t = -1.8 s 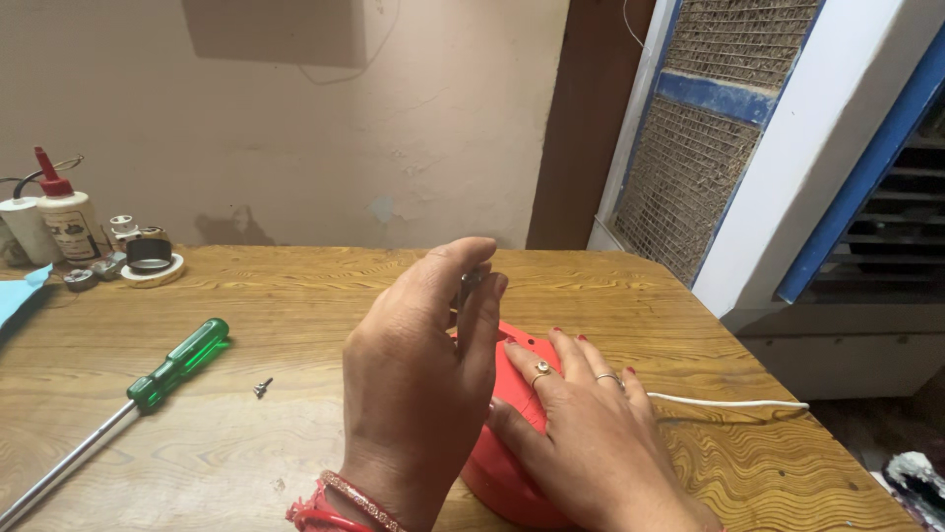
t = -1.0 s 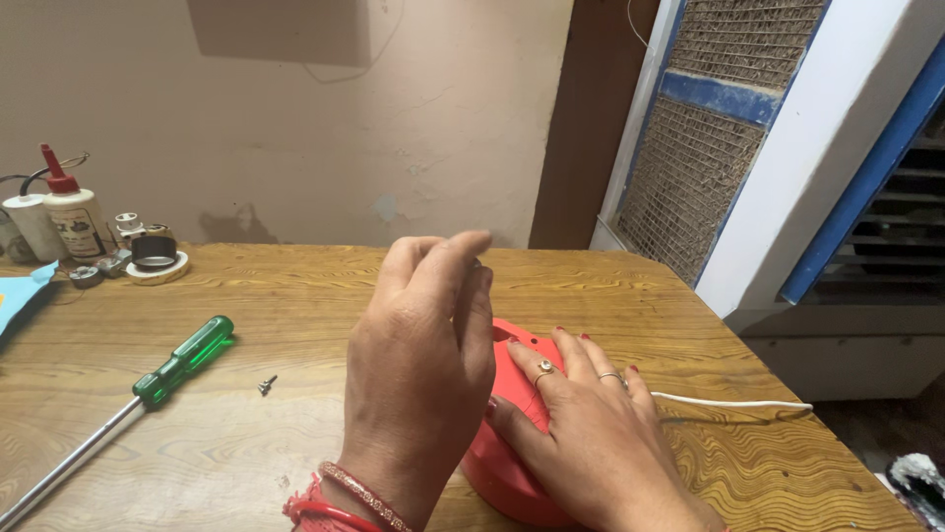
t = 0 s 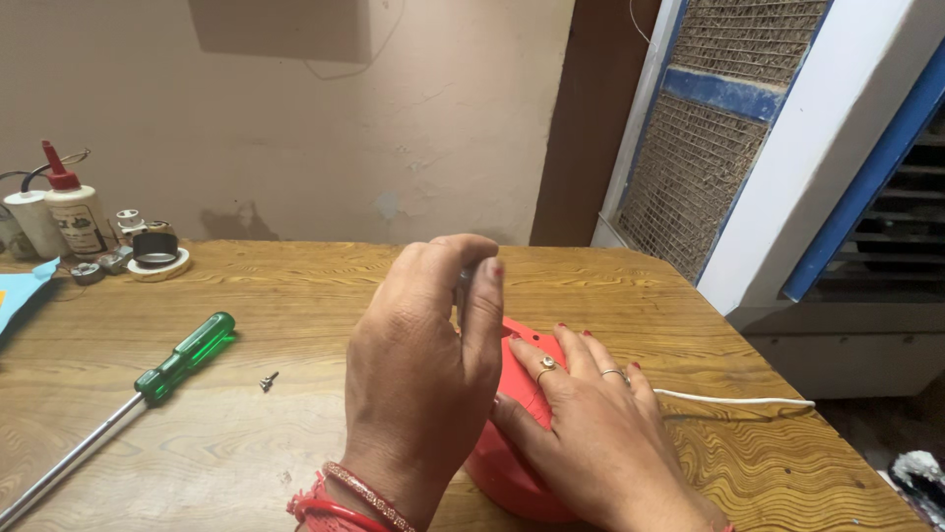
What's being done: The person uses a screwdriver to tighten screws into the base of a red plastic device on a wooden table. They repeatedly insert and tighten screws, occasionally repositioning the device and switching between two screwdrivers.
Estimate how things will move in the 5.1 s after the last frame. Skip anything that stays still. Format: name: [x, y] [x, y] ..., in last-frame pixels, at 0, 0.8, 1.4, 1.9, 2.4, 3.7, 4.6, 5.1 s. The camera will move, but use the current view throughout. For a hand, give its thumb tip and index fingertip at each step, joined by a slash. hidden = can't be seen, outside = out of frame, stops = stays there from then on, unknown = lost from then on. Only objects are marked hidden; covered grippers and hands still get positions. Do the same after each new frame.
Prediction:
small clear blue tester screwdriver: [462, 293] hidden hidden [478, 293] [492, 305] [487, 303] [485, 301] [457, 291]
left hand: [492, 264]/[485, 259] [491, 264]/[485, 243] [488, 265]/[484, 247] [512, 273]/[497, 253] [529, 289]/[508, 263] [518, 288]/[497, 267] [518, 288]/[497, 260] [492, 269]/[469, 238]

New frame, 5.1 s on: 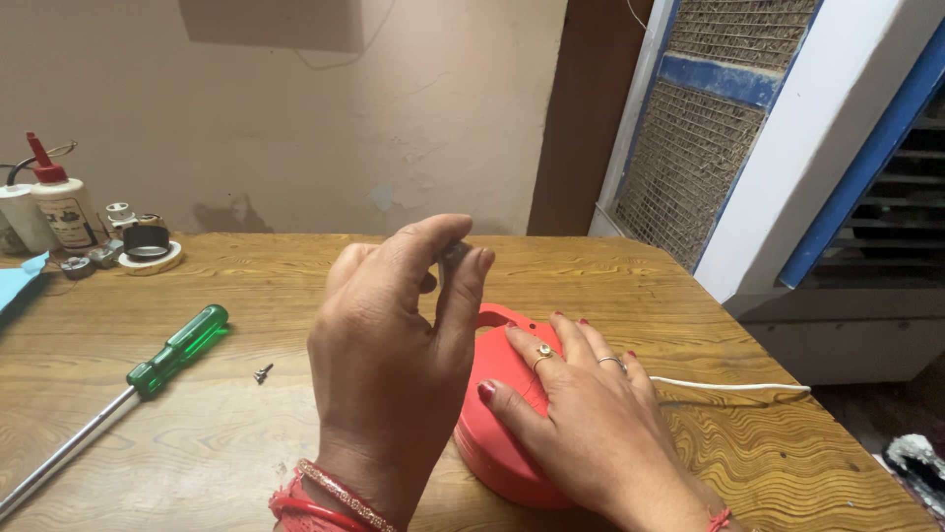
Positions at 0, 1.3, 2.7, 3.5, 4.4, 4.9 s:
long green-handled screwdriver: [127, 393] [127, 393] [82, 427] [403, 364] hidden hidden
small clear blue tester screwdriver: [449, 278] [358, 324] [382, 425] stops
left hand: [484, 255]/[460, 224] [360, 329]/[346, 315] [32, 438]/[15, 433] [351, 412]/[332, 407] unknown
right hand: [490, 395]/[519, 326] [496, 384]/[523, 324] [531, 373]/[576, 303] [567, 298]/[536, 298] [556, 299]/[515, 303] [564, 334]/[536, 332]

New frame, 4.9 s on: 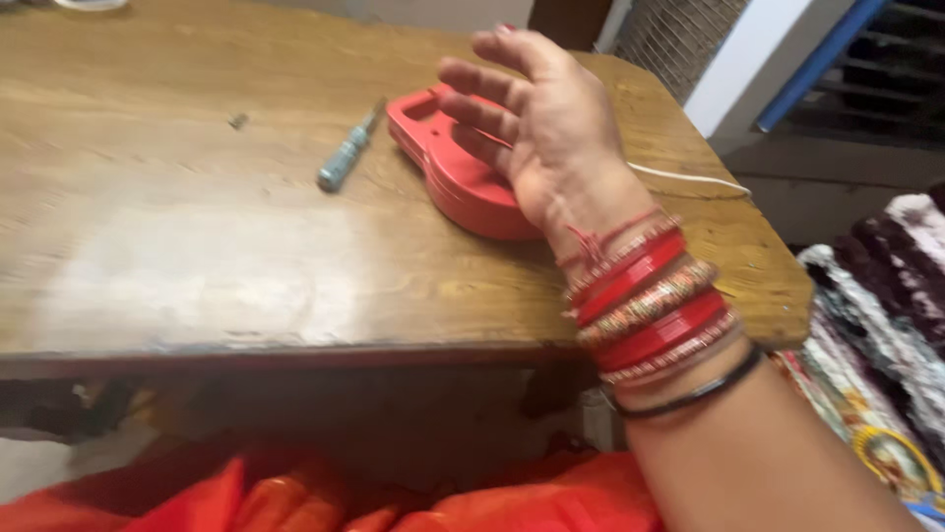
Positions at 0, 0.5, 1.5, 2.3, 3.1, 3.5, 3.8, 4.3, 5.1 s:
red plastic extension reel: [475, 167] [475, 167] [475, 167] [475, 167] [475, 167] [467, 169] [476, 175] [463, 173] [451, 176]
long green-handled screwdriver: hidden hidden [76, 38] [81, 54] outside stops
right hand: [509, 32]/[483, 45] [561, 60]/[546, 63] [478, 87]/[505, 63] [469, 87]/[502, 66] [472, 87]/[504, 66] [471, 107]/[501, 79] [482, 123]/[524, 109] [469, 117]/[517, 134] [417, 126]/[460, 64]

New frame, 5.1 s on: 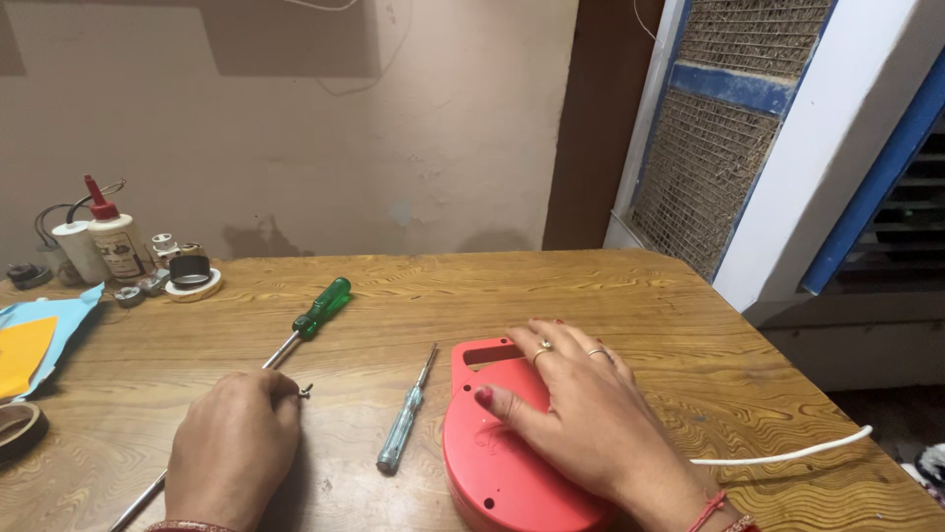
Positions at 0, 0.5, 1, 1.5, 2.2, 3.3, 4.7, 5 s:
red plastic extension reel: [527, 437] [532, 433] [547, 426] stops
small clear blue tester screwdriver: [406, 412] [406, 412] [406, 412] [406, 412] [406, 412] [356, 335] [457, 393] [456, 374]
left hand: [291, 396]/[288, 395] [310, 372]/[311, 361] [441, 420]/[444, 395] [475, 450]/[479, 409] [423, 406]/[427, 379] [334, 327]/[309, 290] [492, 375]/[455, 315] [489, 359]/[458, 308]
right hand: [492, 397]/[522, 325] [497, 406]/[538, 341] [531, 398]/[574, 341] stops

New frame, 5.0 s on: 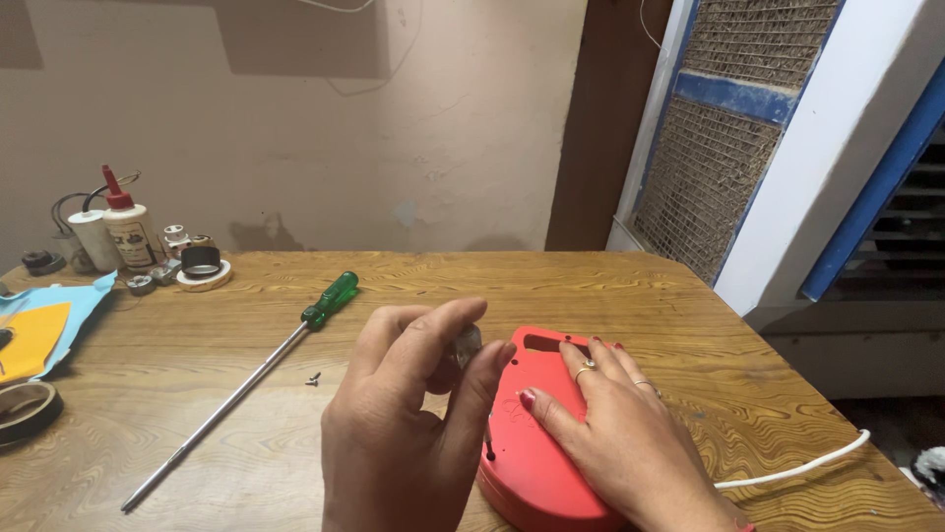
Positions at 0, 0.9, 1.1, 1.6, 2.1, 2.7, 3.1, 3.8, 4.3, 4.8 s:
small clear blue tester screwdriver: [471, 362] [471, 356] [477, 344] [476, 348] [475, 356] [477, 378] [485, 339] [487, 345] [494, 339] [500, 344]
left hand: [499, 351]/[469, 301] [495, 342]/[470, 297] [490, 344]/[474, 287] [506, 345]/[481, 301] [508, 338]/[477, 306] [493, 336]/[470, 306] [497, 341]/[476, 297] [512, 340]/[480, 299] [514, 344]/[492, 297] [527, 344]/[498, 312]

